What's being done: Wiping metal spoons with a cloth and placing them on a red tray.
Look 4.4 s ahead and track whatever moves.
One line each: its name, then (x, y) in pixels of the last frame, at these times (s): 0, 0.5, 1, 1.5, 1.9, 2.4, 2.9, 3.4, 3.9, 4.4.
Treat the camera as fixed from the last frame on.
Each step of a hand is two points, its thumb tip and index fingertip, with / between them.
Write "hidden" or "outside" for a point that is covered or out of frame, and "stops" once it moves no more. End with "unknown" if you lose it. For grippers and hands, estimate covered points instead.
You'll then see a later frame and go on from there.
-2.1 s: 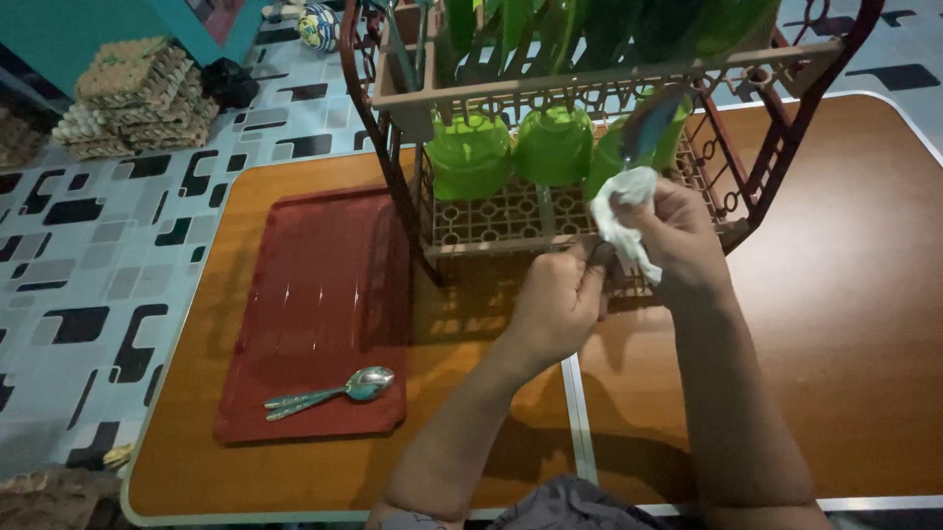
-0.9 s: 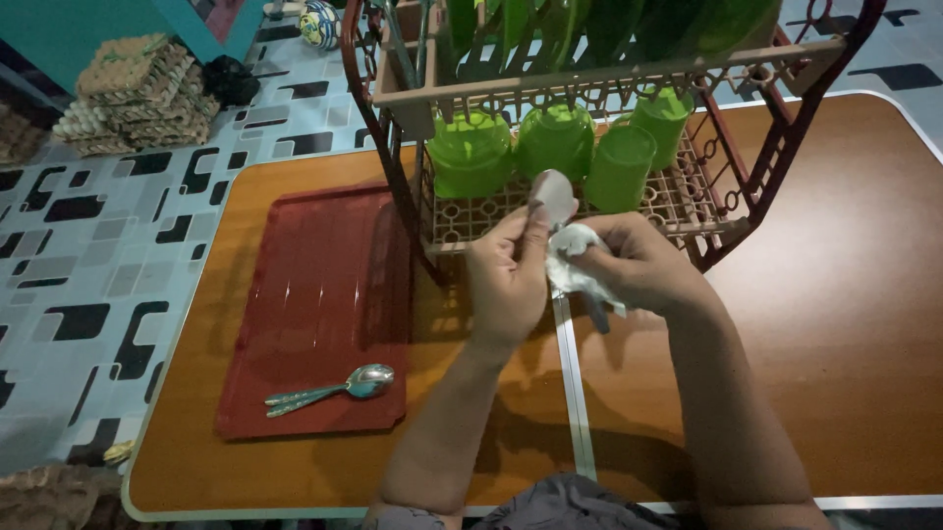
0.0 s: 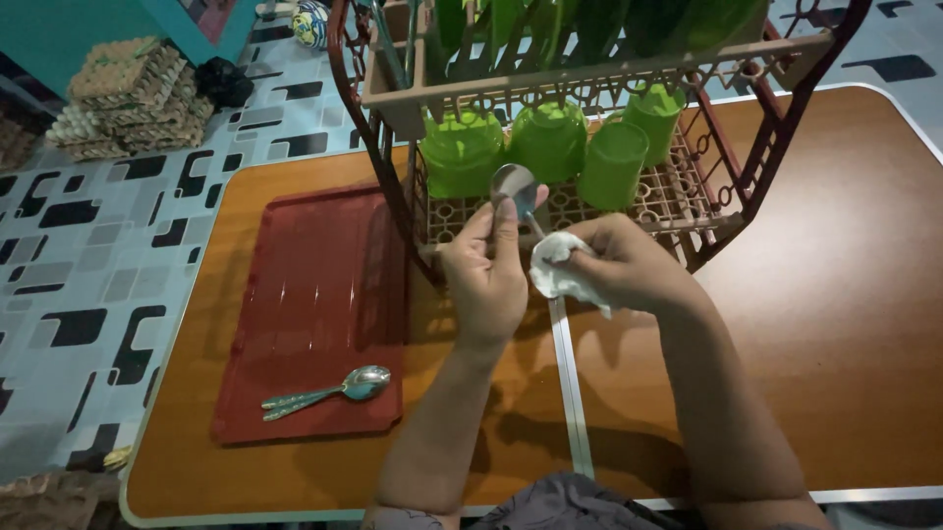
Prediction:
white cloth: (560, 268) (555, 273) (569, 298) (587, 210) (612, 195) (626, 184) stops
metal spoon: (538, 231) (529, 214) (499, 218) (575, 221) (599, 231) stops
left hand: (512, 199)/(542, 192) (529, 205)/(550, 204) (481, 201)/(506, 194) (574, 238)/(589, 239) (604, 250)/(611, 263) (606, 253)/(604, 276) (604, 254)/(601, 275) stops
right hand: (553, 264)/(539, 276) (549, 270)/(535, 277) (570, 287)/(559, 302) (577, 198)/(562, 187) (608, 193)/(602, 207) (630, 177)/(618, 206) (632, 178)/(612, 200) (631, 173)/(625, 192) (627, 177)/(623, 185) (631, 179)/(614, 194)

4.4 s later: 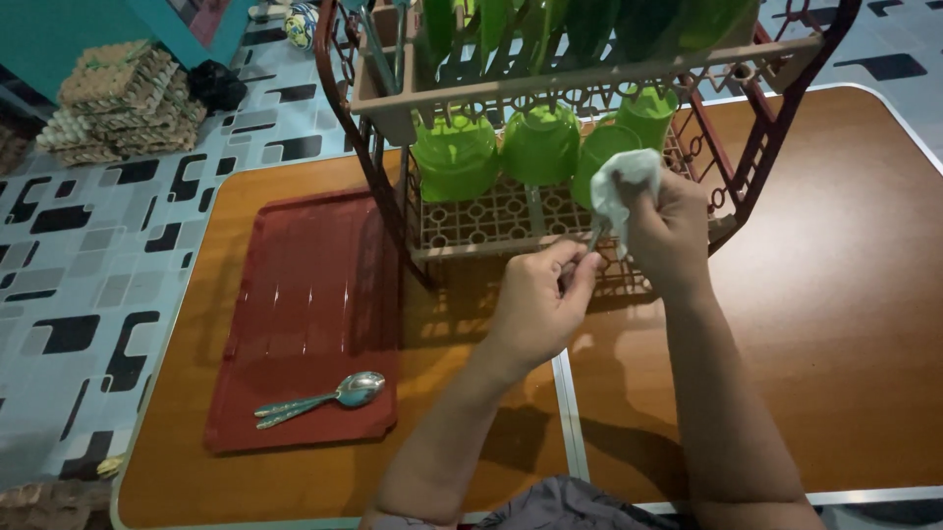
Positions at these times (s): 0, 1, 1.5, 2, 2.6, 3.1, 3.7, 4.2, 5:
white cloth: (620, 187) (602, 197) (600, 206) (600, 209) (596, 207) (597, 208) (602, 201) (603, 203) (601, 192)
right hand: (625, 181)/(609, 197) (599, 192)/(596, 189) (594, 195)/(597, 208) (593, 209)/(594, 201) (585, 205)/(586, 187) (587, 206)/(585, 189) (596, 196)/(597, 183) (600, 196)/(595, 191) (599, 178)/(588, 197)

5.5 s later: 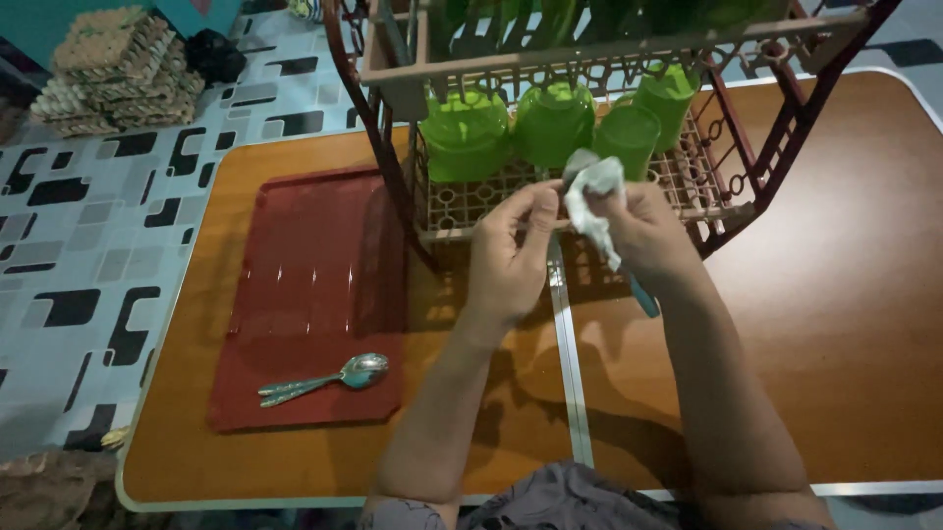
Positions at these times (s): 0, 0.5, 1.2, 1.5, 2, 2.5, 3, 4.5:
white cloth: (592, 203) (582, 246) (624, 183) (618, 167) (571, 212) (612, 186) (609, 188) (588, 206)
metal spoon: (610, 236) (585, 239) (625, 172) (607, 124) (533, 131) hidden hidden hidden
metal spoon: (329, 378) (329, 378) (329, 378) (329, 378) (329, 378) (329, 378) (329, 378) (345, 358)
left hand: (552, 194)/(574, 197) (554, 201)/(553, 195) (590, 136)/(584, 114) (574, 99)/(573, 78) (489, 91)/(481, 70) outside outside (361, 376)/(354, 342)
right hand: (590, 204)/(580, 236) (586, 236)/(573, 255) (617, 170)/(625, 203) (617, 154)/(616, 187) (577, 204)/(548, 216) (603, 174)/(593, 197) (603, 178)/(591, 192) (584, 199)/(594, 219)

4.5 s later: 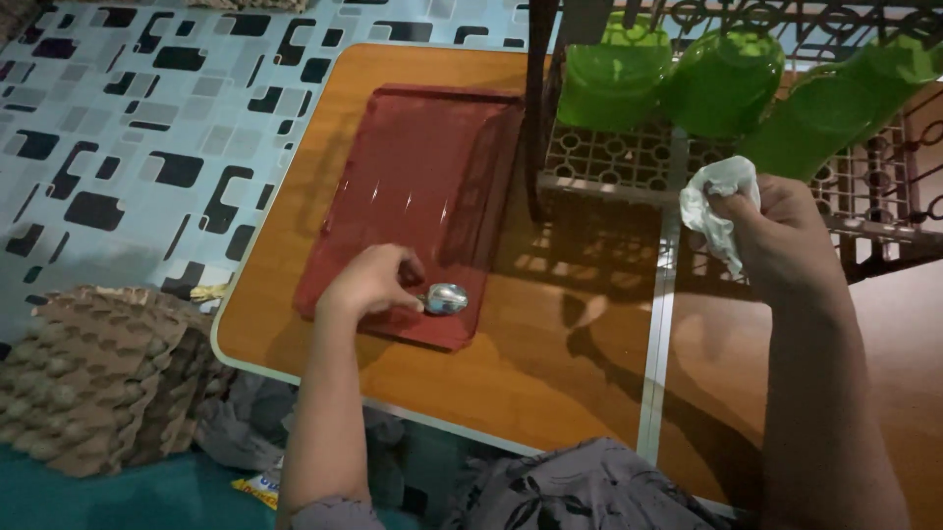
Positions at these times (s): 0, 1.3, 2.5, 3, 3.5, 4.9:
white cloth: (718, 206) (709, 211) (801, 207) (779, 217) (780, 217) (804, 201)
metal spoon: (414, 297) (419, 256) (791, 231) (770, 235) (770, 237) (776, 240)
left hand: (419, 314)/(419, 280) (425, 252)/(430, 258) (757, 253)/(764, 294) (736, 250)/(747, 287) (737, 250)/(750, 290) (738, 263)/(742, 304)
right hand: (715, 198)/(720, 223) (706, 197)/(704, 222) (783, 195)/(790, 191) (752, 213)/(774, 195) (752, 219)/(764, 202) (816, 183)/(790, 198)

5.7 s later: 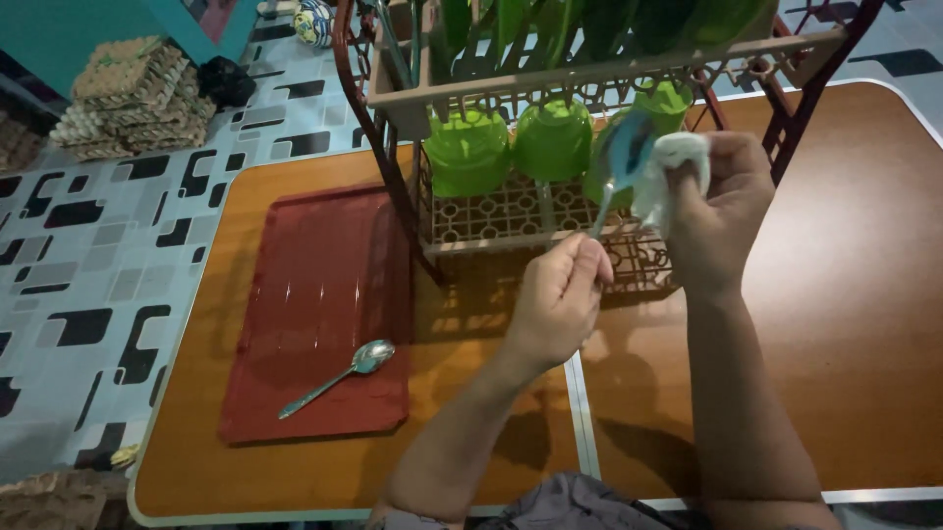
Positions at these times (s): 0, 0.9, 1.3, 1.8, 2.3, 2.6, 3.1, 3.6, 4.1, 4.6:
white cloth: (669, 174) (596, 185) (591, 201) (580, 204) (570, 198) (560, 222) (545, 252) (533, 260) (533, 276) (531, 282)
metal spoon: (604, 209) (603, 199) (605, 176) (600, 173) (579, 176) (571, 188) (537, 215) (523, 215) (511, 215) (505, 216)
left hand: (597, 244)/(606, 281) (589, 244)/(613, 266) (587, 253)/(607, 283) (593, 232)/(607, 287) (566, 217)/(560, 203) (527, 208)/(547, 216) (551, 210)/(552, 199) (526, 205)/(537, 198) (509, 199)/(521, 193) (500, 198)/(515, 190)
right hand: (671, 158)/(687, 151) (596, 192)/(582, 188) (581, 205)/(583, 210) (586, 209)/(581, 209) (574, 201)/(561, 206) (561, 220)/(552, 230) (541, 238)/(533, 258) (529, 256)/(530, 277) (526, 272)/(542, 294) (529, 275)/(543, 293)

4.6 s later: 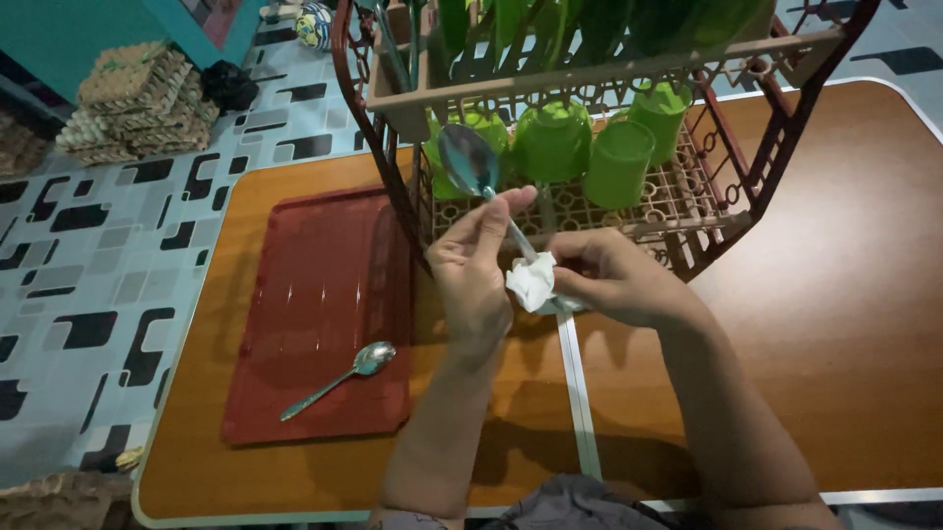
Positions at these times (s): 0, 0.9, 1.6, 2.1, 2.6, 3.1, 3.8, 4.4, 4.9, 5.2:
white cloth: (533, 283) (557, 335) (618, 196) (590, 191) (608, 199) (631, 186) (622, 198) (621, 201) (600, 205) (626, 190)
metal spoon: (507, 218) (475, 210) (596, 236) (584, 225) (604, 236) (613, 234) (616, 235) (614, 238) (602, 235) (615, 233)
left hand: (503, 200)/(517, 192) (463, 196)/(480, 187) (598, 244)/(611, 271) (585, 239)/(588, 280) (599, 241)/(605, 287) (609, 239)/(618, 278) (612, 246)/(612, 289) (612, 240)/(612, 283) (604, 234)/(604, 288) (611, 244)/(613, 283)
right hand: (531, 276)/(546, 294) (561, 321)/(576, 333) (594, 198)/(598, 202) (599, 209)/(591, 185) (593, 204)/(600, 196) (624, 189)/(623, 177) (609, 200)/(614, 182) (621, 207)/(614, 199) (596, 214)/(596, 200) (631, 181)/(630, 182)

